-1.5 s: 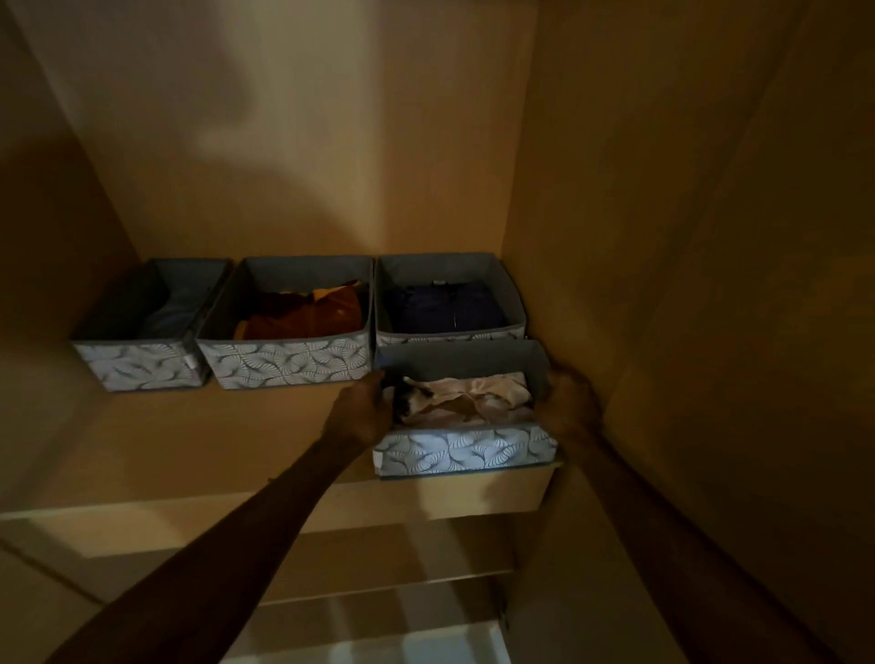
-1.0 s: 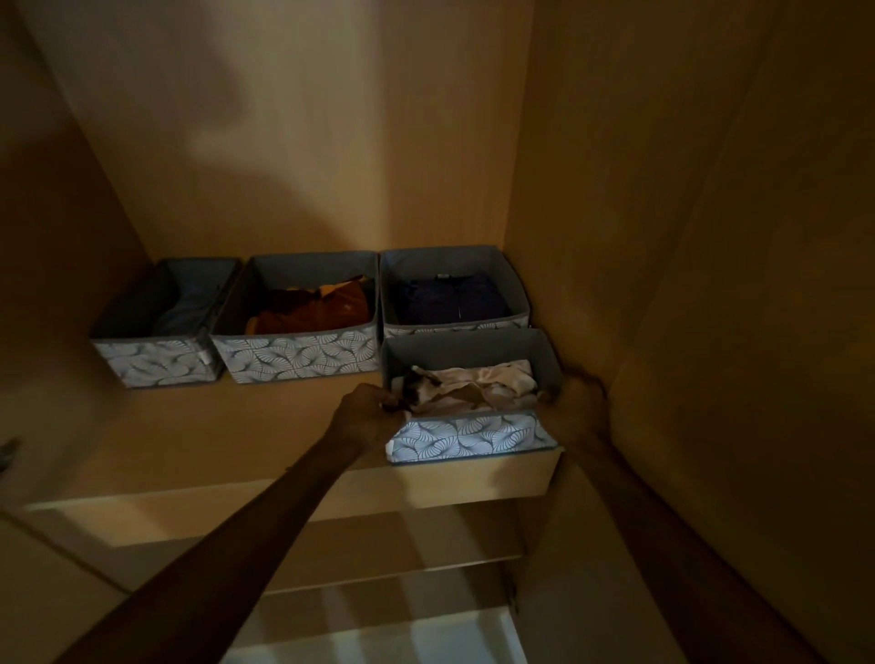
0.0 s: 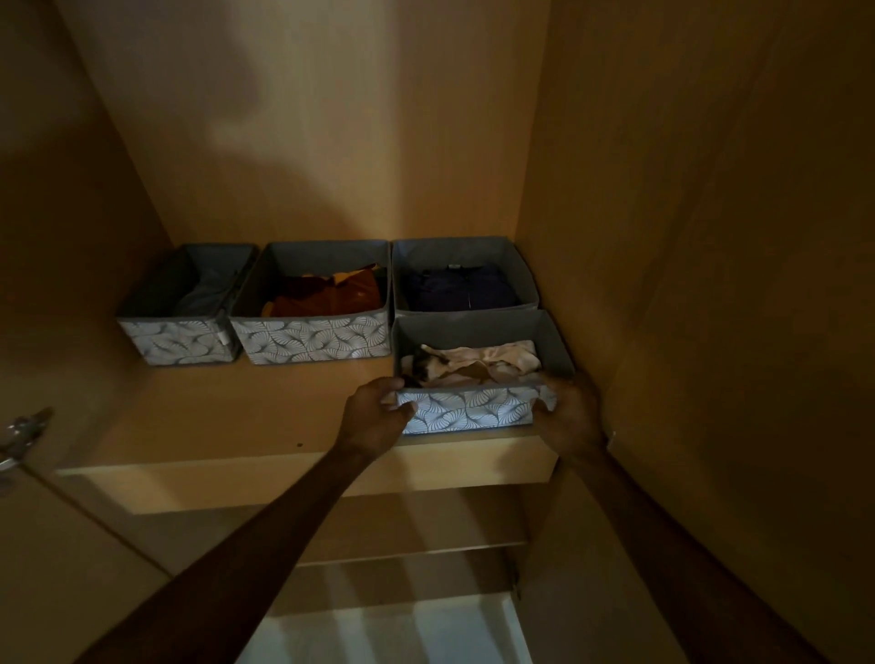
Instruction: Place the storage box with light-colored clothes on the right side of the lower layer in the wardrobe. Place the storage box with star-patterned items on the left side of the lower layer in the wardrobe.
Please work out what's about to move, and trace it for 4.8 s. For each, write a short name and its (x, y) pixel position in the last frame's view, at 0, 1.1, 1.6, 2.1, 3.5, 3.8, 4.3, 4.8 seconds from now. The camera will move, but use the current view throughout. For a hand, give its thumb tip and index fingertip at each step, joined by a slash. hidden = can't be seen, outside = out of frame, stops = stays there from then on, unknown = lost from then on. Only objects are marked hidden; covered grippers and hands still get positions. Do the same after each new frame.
patterned storage box with light-colored clothes: (477, 372) (459, 375) stops
left hand: (414, 405)/(403, 387) outside unknown
right hand: (532, 402)/(535, 379) outside unknown

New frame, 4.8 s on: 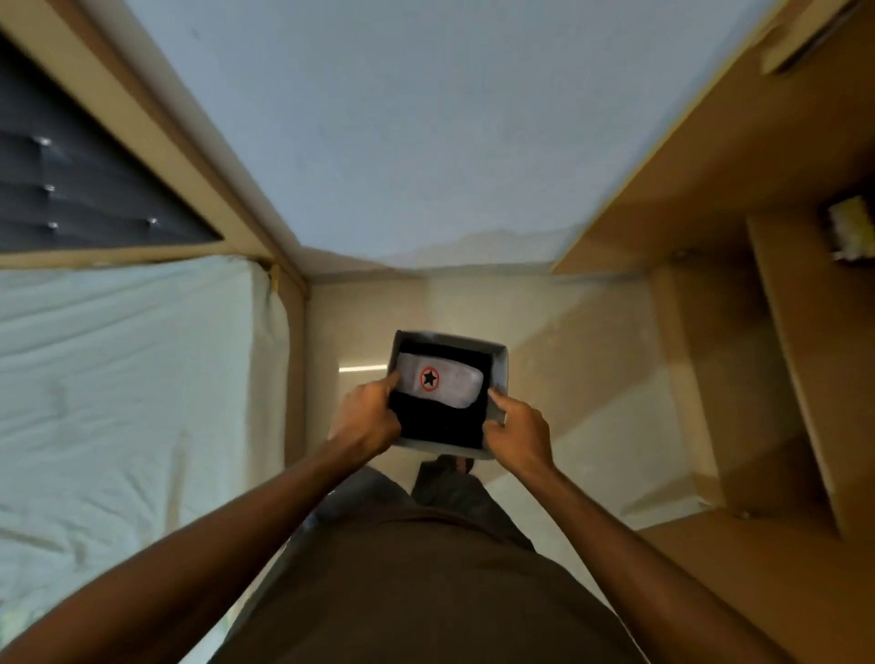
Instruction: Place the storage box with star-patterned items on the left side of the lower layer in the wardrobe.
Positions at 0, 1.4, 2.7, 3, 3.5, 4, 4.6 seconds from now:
small storage box with star-patterned sock: (446, 392) outside outside outside outside outside outside
left hand: (406, 409)/(408, 391) outside outside outside outside outside outside
right hand: (493, 423)/(492, 387) outside outside outside outside outside outside

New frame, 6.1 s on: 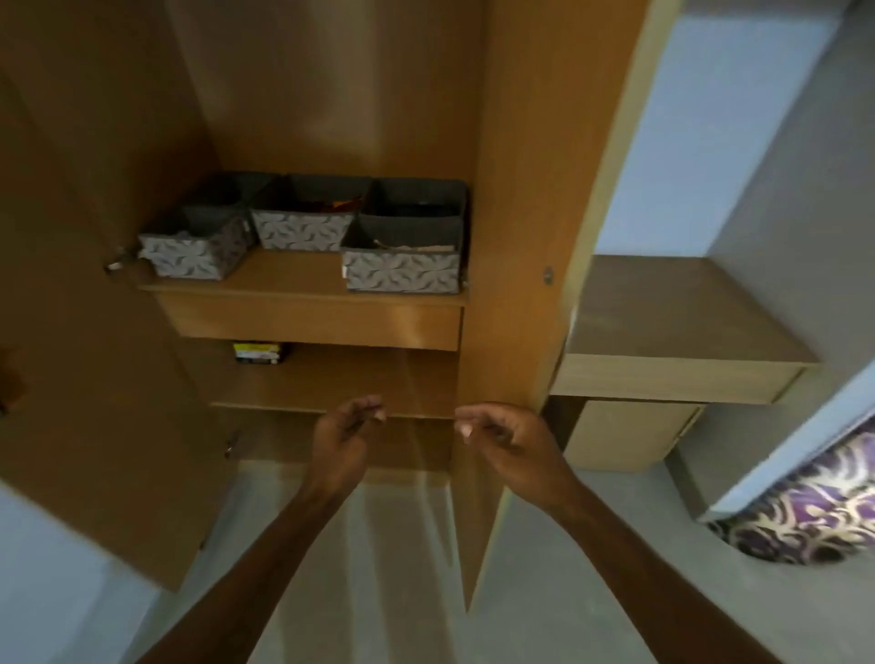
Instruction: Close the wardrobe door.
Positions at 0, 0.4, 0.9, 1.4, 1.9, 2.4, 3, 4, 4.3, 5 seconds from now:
wooden wardrobe door with keyhole: (533, 260) (533, 260) (516, 261) (417, 216) (332, 181) (295, 140) (272, 121) (215, 135) stops
wooden wardrobe door with latch and poster: (89, 370) (89, 370) (89, 370) (89, 370) (89, 370) (89, 370) (89, 370) (89, 370) (89, 370) outside
left hand: (382, 418)/(383, 404) (527, 367)/(527, 340) (508, 374)/(506, 342) (360, 353)/(349, 317) (252, 271)/(251, 252) (222, 196)/(255, 207) (237, 181)/(262, 188) (202, 280)/(204, 272) (87, 344)/(92, 339) outside
right hand: (463, 425)/(454, 413) (590, 357)/(580, 339) (529, 350)/(521, 341) (386, 336)/(390, 337) (282, 287)/(294, 289) (265, 234)/(271, 238) (275, 215)/(279, 217) (262, 277)/(261, 269) (181, 336)/(175, 328) outside

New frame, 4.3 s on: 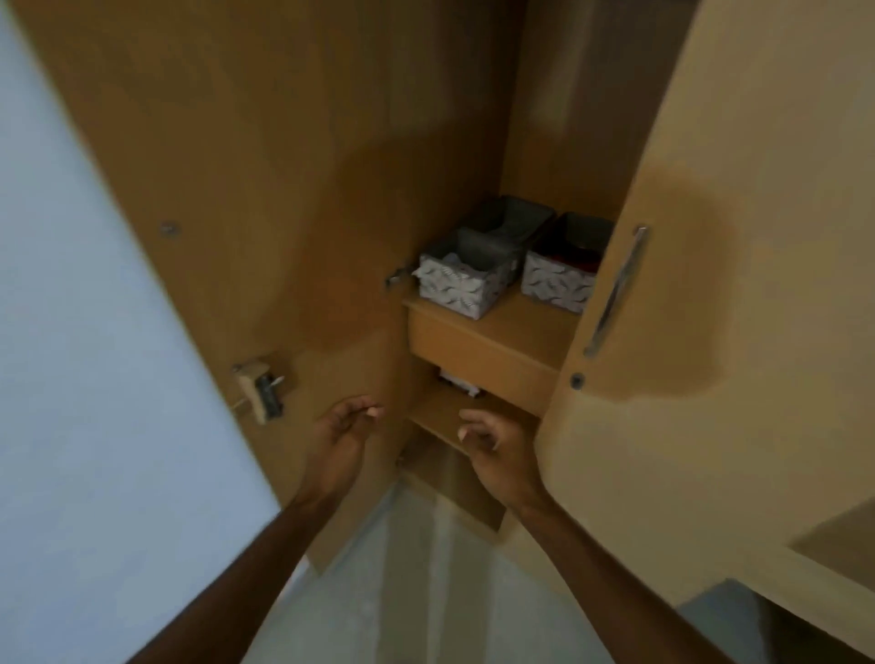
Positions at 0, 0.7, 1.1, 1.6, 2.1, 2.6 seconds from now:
wooden wardrobe door with latch and poster: (267, 246) (202, 210) (197, 202) (343, 204) (456, 190) (492, 172)
left hand: (378, 413)/(382, 403) (123, 270)/(140, 263) (125, 282)/(164, 283) (317, 319)/(327, 315) (483, 311)/(483, 310) (563, 277)/(559, 280)
right hand: (462, 431)/(456, 415) (220, 330)/(224, 308) (234, 333)/(246, 308) (322, 313)/(356, 314) (502, 294)/(555, 285) (588, 256)/(683, 216)

